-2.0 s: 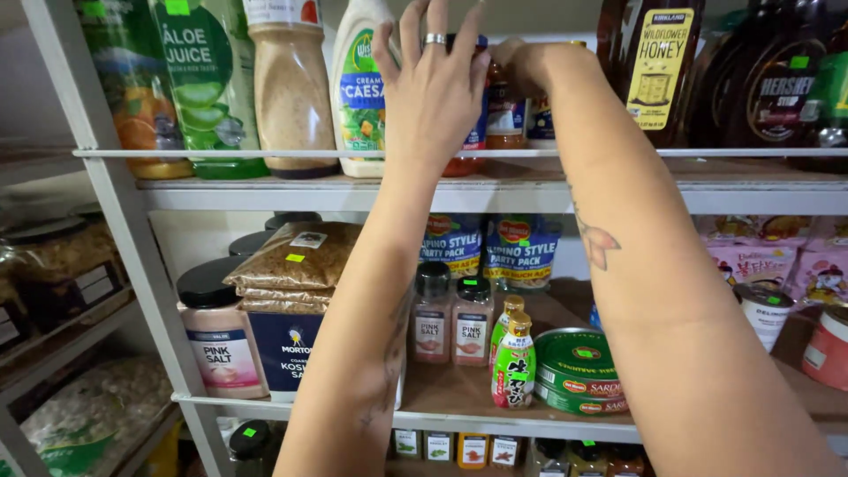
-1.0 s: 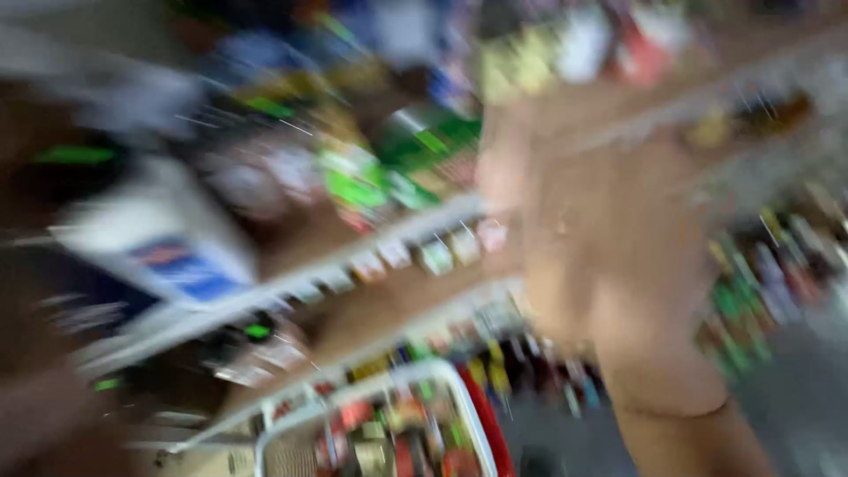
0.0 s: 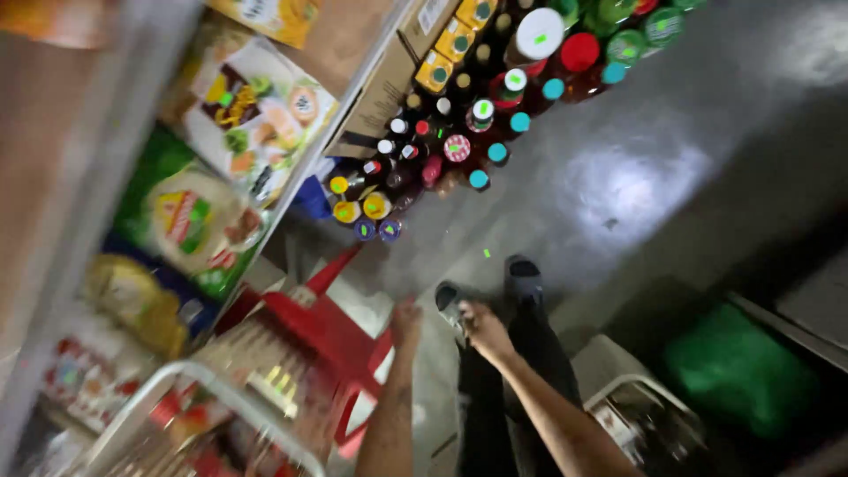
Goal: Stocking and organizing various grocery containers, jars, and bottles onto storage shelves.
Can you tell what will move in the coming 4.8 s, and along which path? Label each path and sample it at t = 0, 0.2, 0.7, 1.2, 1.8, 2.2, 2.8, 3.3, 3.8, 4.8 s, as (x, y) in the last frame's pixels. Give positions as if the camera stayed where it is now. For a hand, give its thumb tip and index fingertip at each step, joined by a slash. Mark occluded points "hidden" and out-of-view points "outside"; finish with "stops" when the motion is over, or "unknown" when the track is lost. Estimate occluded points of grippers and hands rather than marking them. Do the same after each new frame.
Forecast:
Barilla Ricotta sauce jar with blue lid: (390, 229) (390, 229) (407, 233) (451, 365) hidden hidden hidden hidden hidden hidden
left hand: (420, 307)/(415, 300) (417, 248)/(405, 249) (415, 226)/(398, 234) (447, 362)/(434, 357) unknown
right hand: (464, 318)/(463, 299) (461, 292)/(456, 287) (459, 302)/(456, 296) (475, 392)/(470, 337) unknown

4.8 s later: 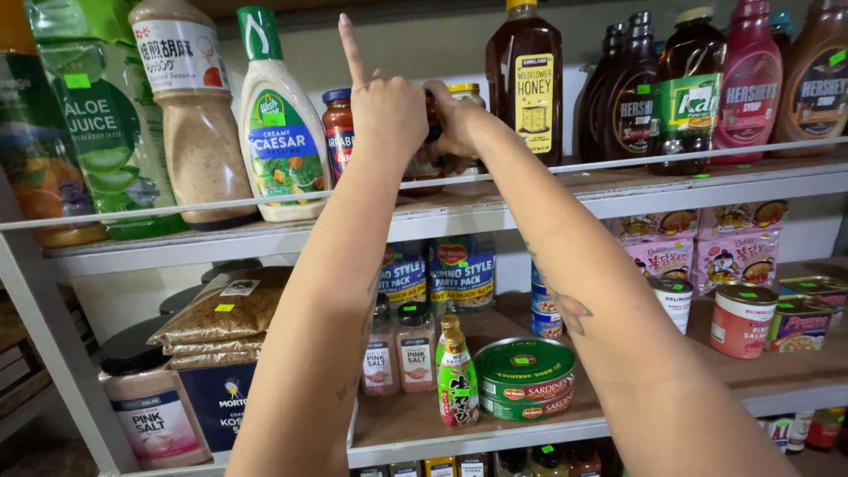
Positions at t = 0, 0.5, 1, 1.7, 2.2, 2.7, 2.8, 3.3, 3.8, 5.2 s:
left hand: (405, 92)/(406, 75) (401, 101)/(402, 89) (401, 100)/(395, 91) (407, 131)/(402, 72) (384, 131)/(357, 81) unknown
right hand: (425, 162)/(421, 82) (425, 163)/(424, 80) (431, 159)/(423, 78) (442, 151)/(433, 68) (424, 160)/(422, 79) outside/(574, 474) outside outside outside outside

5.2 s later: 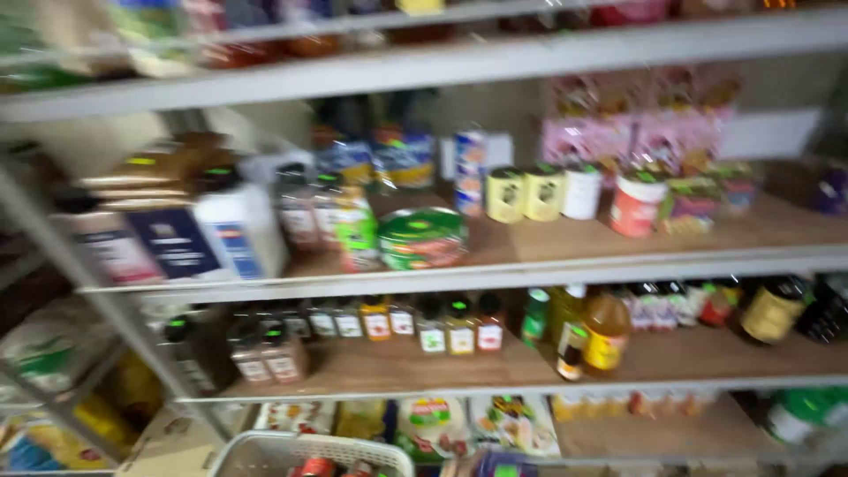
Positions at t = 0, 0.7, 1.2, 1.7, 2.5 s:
Barilla Ricotta sauce jar with blue lid: (488, 465) outside outside outside outside
right hand: (520, 416)/(518, 375) outside outside outside (276, 1)/outside

